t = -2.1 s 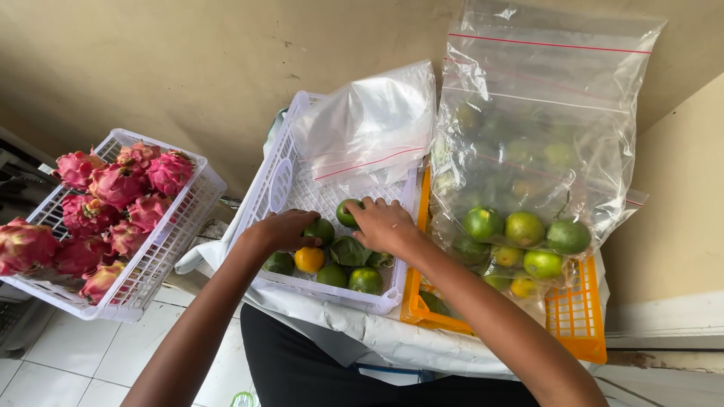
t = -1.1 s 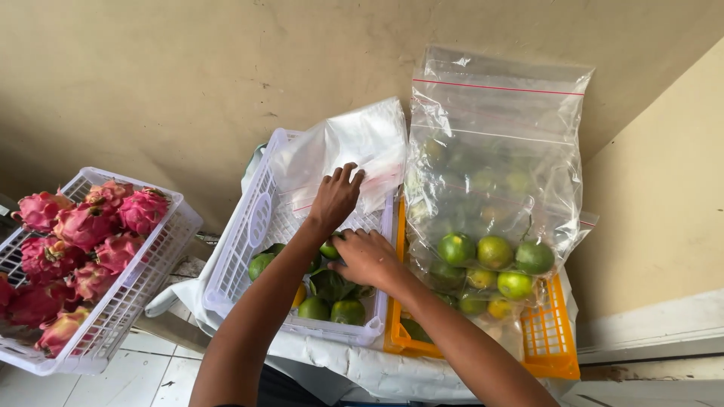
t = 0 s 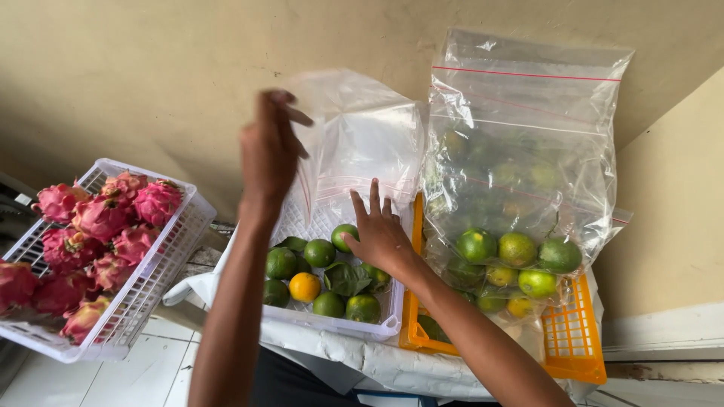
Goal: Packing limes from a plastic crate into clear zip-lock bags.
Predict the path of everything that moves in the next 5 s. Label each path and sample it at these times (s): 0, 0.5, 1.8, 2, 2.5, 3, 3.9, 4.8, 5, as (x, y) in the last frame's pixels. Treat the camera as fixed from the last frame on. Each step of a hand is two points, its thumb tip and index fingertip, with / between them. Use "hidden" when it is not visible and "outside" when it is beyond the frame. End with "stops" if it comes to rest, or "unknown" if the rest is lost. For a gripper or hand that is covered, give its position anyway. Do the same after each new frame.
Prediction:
clear zip-lock bag: (345, 130) (305, 127) (305, 164) (315, 168) (342, 160) (344, 160) (340, 161) (319, 167) (319, 161)
left hand: (283, 108)/(288, 103) (231, 184)/(244, 149) (343, 194)/(341, 193) (349, 194)/(348, 195) (355, 201)/(356, 200) (354, 203)/(355, 202) (357, 196)/(350, 195) (348, 186)/(336, 186) (346, 185)/(345, 187)
right hand: (345, 236)/(355, 193) (343, 227)/(347, 216) (404, 251)/(400, 255) (497, 329)/(473, 336) (491, 336)/(457, 322) (500, 342)/(470, 327) (428, 239)/(424, 216) (366, 175)/(368, 184) (352, 178)/(372, 177)

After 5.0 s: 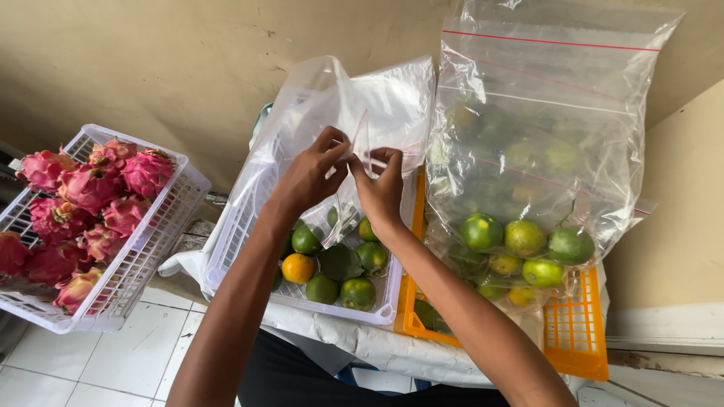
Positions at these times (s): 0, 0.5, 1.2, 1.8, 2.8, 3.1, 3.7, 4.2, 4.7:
clear zip-lock bag: (315, 136) (325, 147) (344, 147) (350, 155) (348, 160) stops
left hand: (344, 163)/(342, 166) (355, 171)/(339, 151) (364, 180)/(353, 149) (335, 180)/(350, 147) (325, 167)/(324, 149) (326, 168)/(332, 144) (333, 174)/(337, 162) (337, 175)/(340, 150) (332, 180)/(328, 153)
right hand: (351, 156)/(373, 154) (359, 163)/(371, 174) (362, 164)/(374, 143) (363, 161)/(371, 154) (358, 171)/(359, 161) (360, 167)/(358, 164) (362, 166)/(365, 166) (365, 163)/(367, 171) (372, 147)/(400, 138)

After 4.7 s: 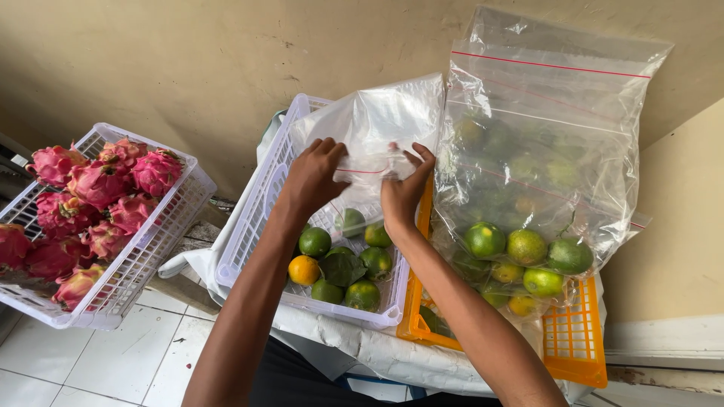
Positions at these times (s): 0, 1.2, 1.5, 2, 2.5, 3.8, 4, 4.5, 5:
clear zip-lock bag: (364, 167) (355, 161) (347, 169) (351, 165) (352, 166) (355, 170) (355, 174) (355, 174) (360, 179)
left hand: (346, 185)/(344, 158) (318, 172)/(316, 148) (322, 190)/(327, 156) (300, 172)/(302, 155) (315, 181)/(321, 153) (316, 195)/(306, 180) (317, 201)/(308, 186) (342, 204)/(325, 175) (342, 224)/(341, 186)
right hand: (389, 154)/(415, 147) (375, 173)/(402, 155) (354, 189)/(338, 138) (349, 200)/(371, 182) (391, 188)/(386, 164) (389, 202)/(385, 185) (392, 201)/(390, 186) (351, 206)/(387, 188) (376, 204)/(378, 188)

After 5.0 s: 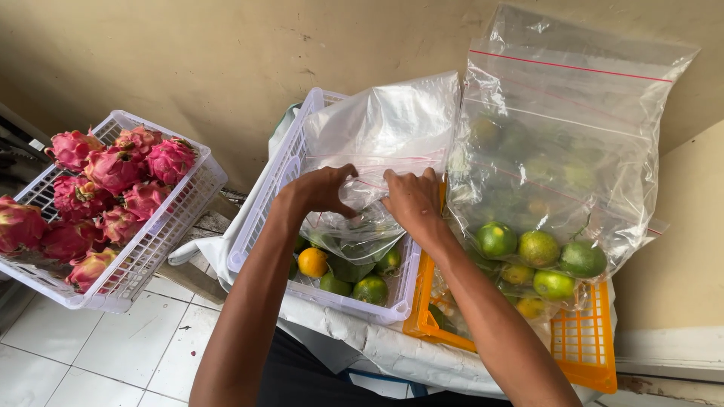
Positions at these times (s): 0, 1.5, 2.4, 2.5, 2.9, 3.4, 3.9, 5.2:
clear zip-lock bag: (371, 175) (367, 174) (371, 175) (373, 171) (378, 167) (369, 153) (373, 153) (374, 161)
yellow-orange lime: (312, 262) (312, 262) (312, 269) (311, 269) (310, 264) (370, 170) (363, 169) (363, 194)
left hand: (352, 220)/(351, 182) (336, 190)/(333, 188) (354, 200)/(345, 191) (354, 199)/(346, 191) (353, 186)/(348, 174) (347, 185)/(342, 169) (350, 189)/(349, 176) (347, 190)/(335, 172)
right hand: (387, 201)/(389, 185) (327, 215)/(330, 215) (319, 289)/(302, 271) (310, 287)/(308, 268) (305, 282)/(298, 256) (386, 158)/(357, 158) (382, 158)/(366, 145) (372, 205)/(362, 189)

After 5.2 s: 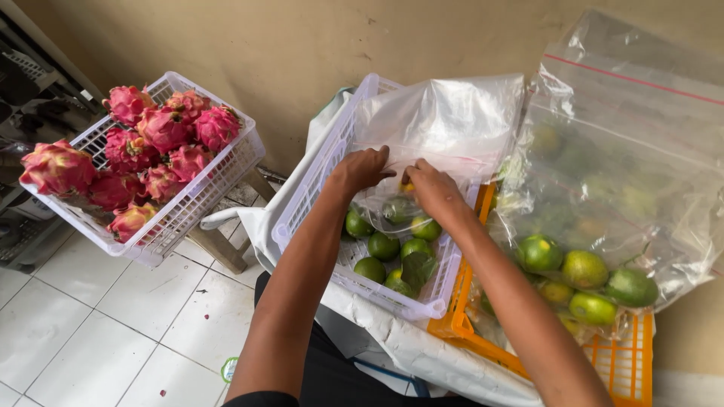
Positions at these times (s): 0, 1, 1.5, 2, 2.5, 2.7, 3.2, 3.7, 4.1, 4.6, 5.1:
clear zip-lock bag: (421, 153) (422, 154) (426, 149) (424, 146) (426, 139) (412, 136) (415, 145) stops
dark green lime: (398, 210) (396, 203) (395, 211) (394, 221) (414, 156) (444, 152) (424, 153) (428, 164) (453, 154) (431, 167) (408, 176)
left hand: (389, 179)/(379, 159) (393, 174)/(379, 162) (386, 172)/(378, 162) (384, 174)/(379, 167) (380, 195)/(380, 182) (378, 195)/(377, 182) (376, 197)/(374, 184) (378, 197)/(375, 185) (378, 196)/(374, 184) (377, 196)/(376, 186) (379, 199)/(375, 191)
right hand: (414, 196)/(406, 179) (391, 226)/(372, 209) (381, 204)/(387, 199) (387, 250)/(387, 203) (422, 137)/(405, 142) (459, 124)/(446, 132) (430, 132)/(427, 135) (448, 141)/(427, 142) (480, 139)/(447, 131) (453, 140)/(439, 145) (386, 160)/(391, 169)

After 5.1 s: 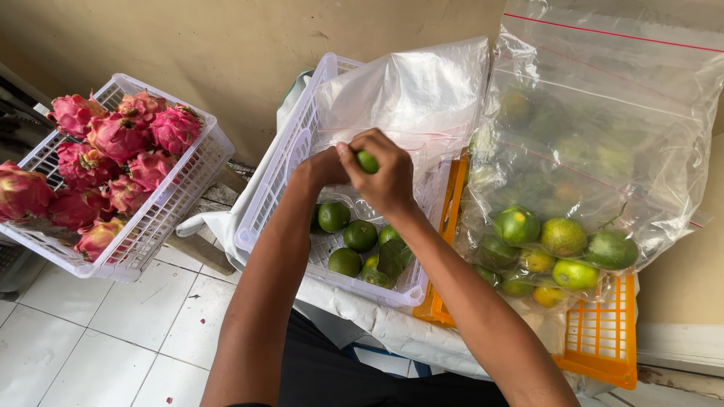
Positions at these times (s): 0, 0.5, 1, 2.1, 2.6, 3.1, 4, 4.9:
clear zip-lock bag: (387, 124) (385, 123) (385, 128) (388, 134) (388, 133) (399, 133) (391, 135) (385, 134)
dark green lime: (366, 162) (347, 169) (360, 170) (359, 173) (355, 159) (356, 130) (383, 126) (366, 127)
left hand: (352, 187)/(347, 178) (349, 178)/(343, 176) (348, 168)/(343, 176) (347, 178)/(349, 169) (351, 174)/(345, 159) (352, 171)/(343, 171) (358, 176)/(346, 168) (361, 168)/(345, 166)
right hand: (339, 147)/(346, 157) (322, 170)/(335, 158) (343, 163)/(334, 168) (338, 194)/(352, 165) (342, 177)/(355, 139) (342, 151)/(359, 110) (409, 120)/(365, 122) (356, 134)/(375, 112)

